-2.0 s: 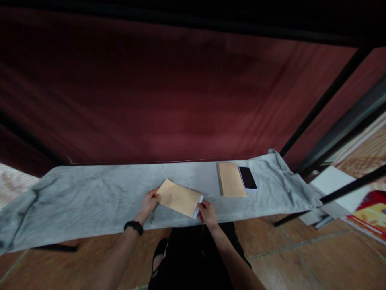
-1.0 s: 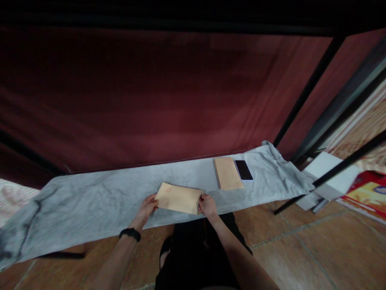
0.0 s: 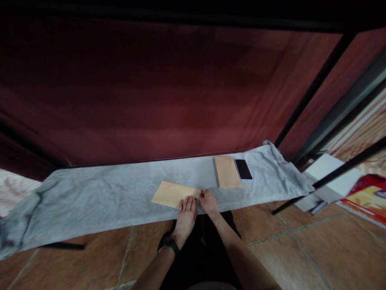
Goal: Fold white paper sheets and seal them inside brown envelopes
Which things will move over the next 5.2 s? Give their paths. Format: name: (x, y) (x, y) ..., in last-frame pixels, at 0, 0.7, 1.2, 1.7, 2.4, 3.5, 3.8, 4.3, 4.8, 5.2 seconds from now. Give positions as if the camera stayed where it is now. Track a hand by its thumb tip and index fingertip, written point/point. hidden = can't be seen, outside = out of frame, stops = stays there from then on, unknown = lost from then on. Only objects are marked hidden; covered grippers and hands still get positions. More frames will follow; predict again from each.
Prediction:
brown envelope: (177, 196) (188, 187) stops
left hand: (195, 210)/(197, 200) (184, 210)/(190, 202) (185, 208)/(188, 202) (185, 209)/(189, 202) (195, 183)/(194, 175) (196, 193)/(197, 185) (196, 203)/(196, 190) (196, 217)/(196, 201) stops
right hand: (201, 195)/(201, 195) (205, 202)/(203, 203) (202, 199)/(200, 201) (193, 208)/(189, 202) (193, 210)/(190, 200) (193, 210)/(191, 201) (196, 208)/(192, 200) (190, 197)/(187, 190) (186, 182)/(185, 174) (186, 190)/(181, 183)

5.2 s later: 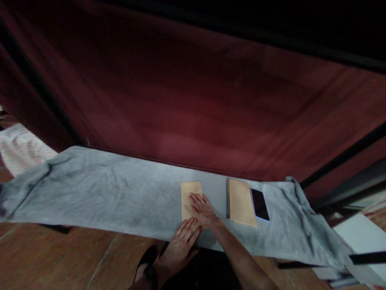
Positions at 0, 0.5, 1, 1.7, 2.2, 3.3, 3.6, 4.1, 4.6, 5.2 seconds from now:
brown envelope: (194, 203) (193, 203) (192, 203) (193, 203) (194, 202) (194, 202) (194, 205) (194, 206) (205, 198) (196, 202)
left hand: (194, 249)/(203, 229) (188, 248)/(203, 230) (190, 248)/(202, 229) (192, 247)/(201, 230) (202, 216)/(202, 204) (200, 217)/(203, 207) (193, 233)/(194, 218) (191, 221)/(191, 210) (203, 218)/(199, 210) (186, 219)/(185, 207)
right hand: (192, 208)/(189, 198) (192, 204)/(194, 194) (193, 203)/(197, 193) (201, 221)/(202, 208) (197, 238)/(198, 224) (195, 238)/(197, 223) (196, 239)/(198, 223) (192, 234)/(198, 219) (211, 217)/(200, 216) (206, 232)/(201, 224)

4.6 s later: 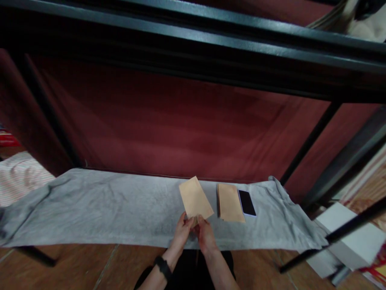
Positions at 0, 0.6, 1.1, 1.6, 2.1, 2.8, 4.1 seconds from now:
brown envelope: (195, 199) (188, 205) stops
left hand: (194, 217)/(192, 212) (180, 223)/(179, 213) (194, 202)/(195, 194) (199, 211)/(200, 201) (197, 237)/(203, 222) (195, 245)/(203, 226) (192, 233)/(196, 223)
right hand: (201, 214)/(193, 216) (198, 230)/(194, 224) (196, 239)/(192, 225) (199, 236)/(193, 225) (204, 228)/(198, 222) (190, 203)/(192, 194) (203, 218)/(198, 219)

